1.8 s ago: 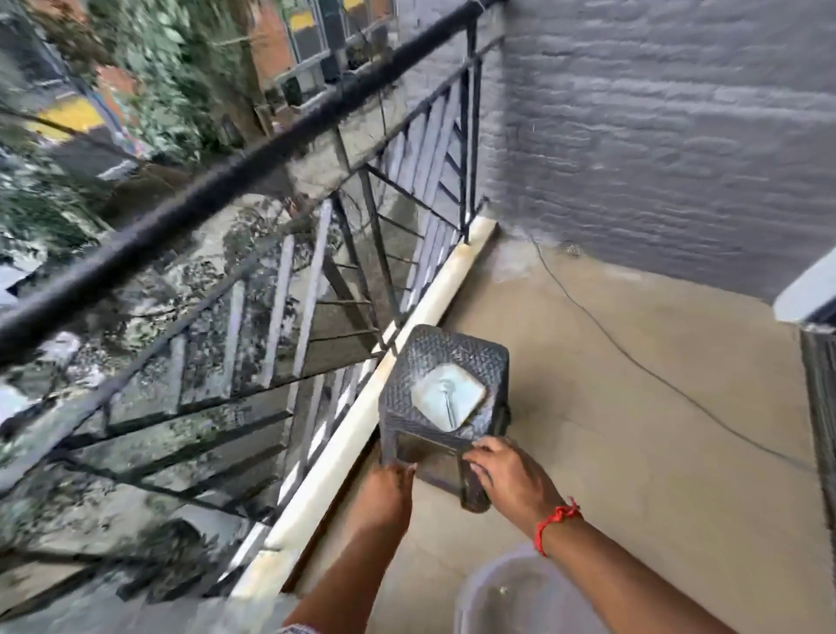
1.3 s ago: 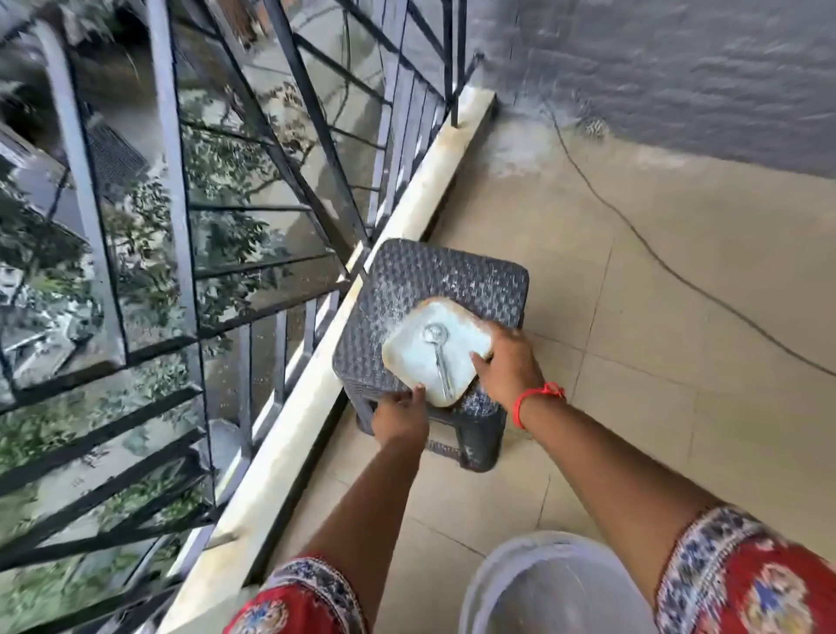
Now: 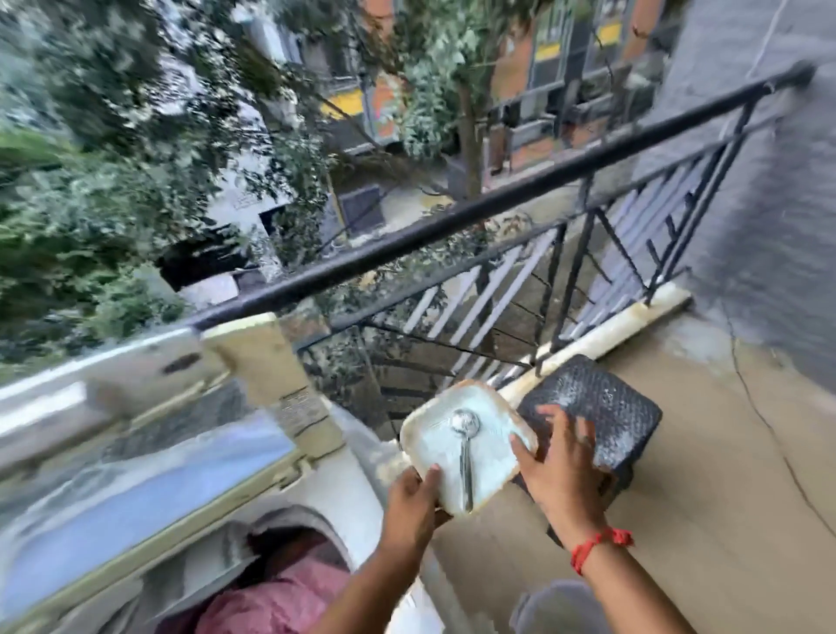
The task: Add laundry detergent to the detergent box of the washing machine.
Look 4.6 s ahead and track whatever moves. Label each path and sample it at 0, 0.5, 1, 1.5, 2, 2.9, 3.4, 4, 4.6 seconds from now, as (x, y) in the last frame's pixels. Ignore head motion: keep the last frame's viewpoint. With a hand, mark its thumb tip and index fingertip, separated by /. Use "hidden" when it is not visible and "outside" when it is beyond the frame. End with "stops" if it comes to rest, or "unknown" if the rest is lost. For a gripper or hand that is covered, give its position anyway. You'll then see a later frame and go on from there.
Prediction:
square detergent dish: (466, 446) (228, 618) outside outside outside outside outside outside (385, 586)
metal spoon: (466, 452) (234, 613) (196, 627) (193, 621) (176, 629) (212, 573) (210, 563) outside (589, 426)
left hand: (437, 468)/(447, 471) outside outside outside outside outside outside outside outside
right hand: (515, 442)/(536, 418) outside outside outside outside (208, 597)/(218, 608) (242, 591)/(224, 597) outside (419, 579)/(431, 588)

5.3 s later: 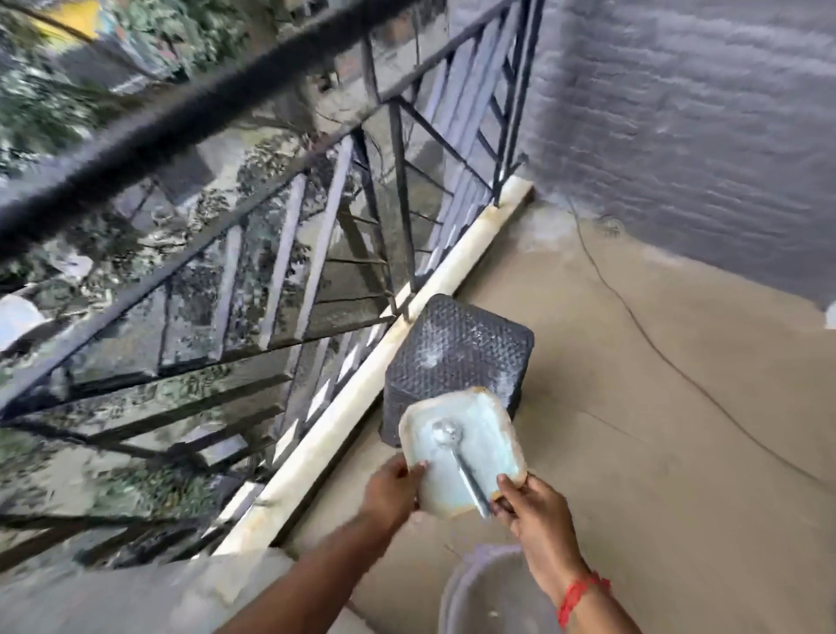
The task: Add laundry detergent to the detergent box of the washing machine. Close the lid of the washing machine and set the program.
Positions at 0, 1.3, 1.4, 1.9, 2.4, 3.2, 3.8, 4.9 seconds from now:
square detergent dish: (461, 451) (468, 377) stops
left hand: (427, 463)/(429, 468) (436, 426)/(405, 387) (405, 440)/(371, 389) outside outside outside outside unknown
right hand: (498, 480)/(501, 499) (496, 412)/(498, 392) (466, 416)/(468, 385) outside outside outside outside unknown

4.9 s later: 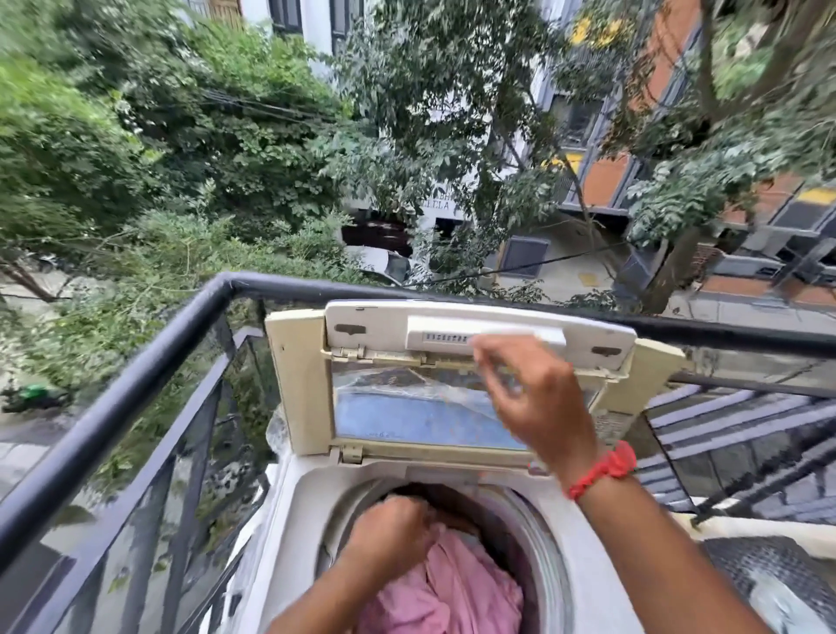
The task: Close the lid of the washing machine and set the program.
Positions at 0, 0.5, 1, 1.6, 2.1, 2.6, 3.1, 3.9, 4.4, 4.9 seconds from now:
washing machine lid with window: (457, 399) (460, 417) (468, 456) (454, 568) stops
left hand: (441, 521)/(432, 511) (480, 369)/(443, 319) (484, 510)/(427, 480) outside outside outside outside outside outside outside
right hand: (480, 354)/(472, 341) (510, 356)/(527, 358) (518, 516)/(528, 484) outside outside outside outside outside outside outside

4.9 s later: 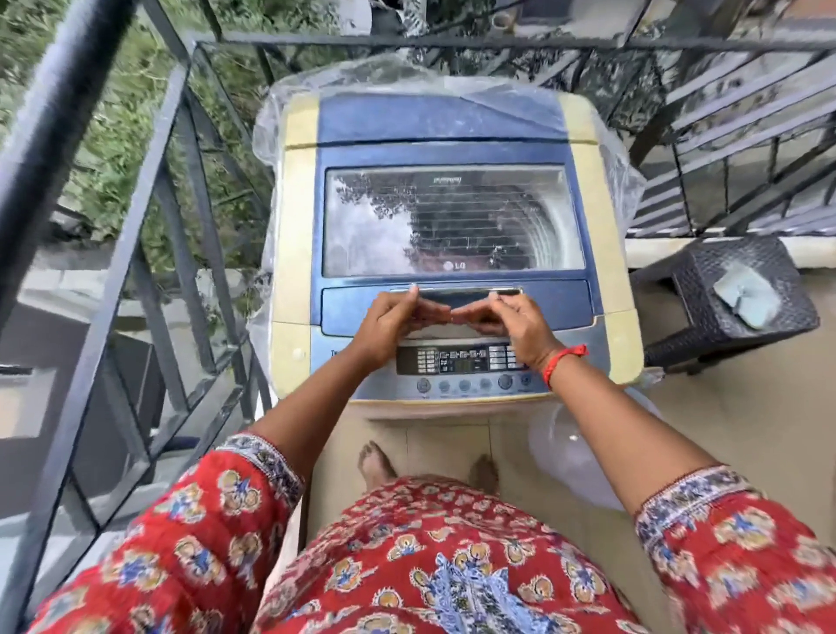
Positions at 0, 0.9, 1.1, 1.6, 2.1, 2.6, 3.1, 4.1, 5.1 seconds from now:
left hand: (419, 287)/(449, 313) (442, 284)/(457, 303) (444, 285)/(458, 304) (447, 285)/(458, 302) (447, 286)/(462, 304) (447, 285)/(463, 306) (449, 285)/(465, 303) (442, 287)/(465, 311) (439, 285)/(465, 308)

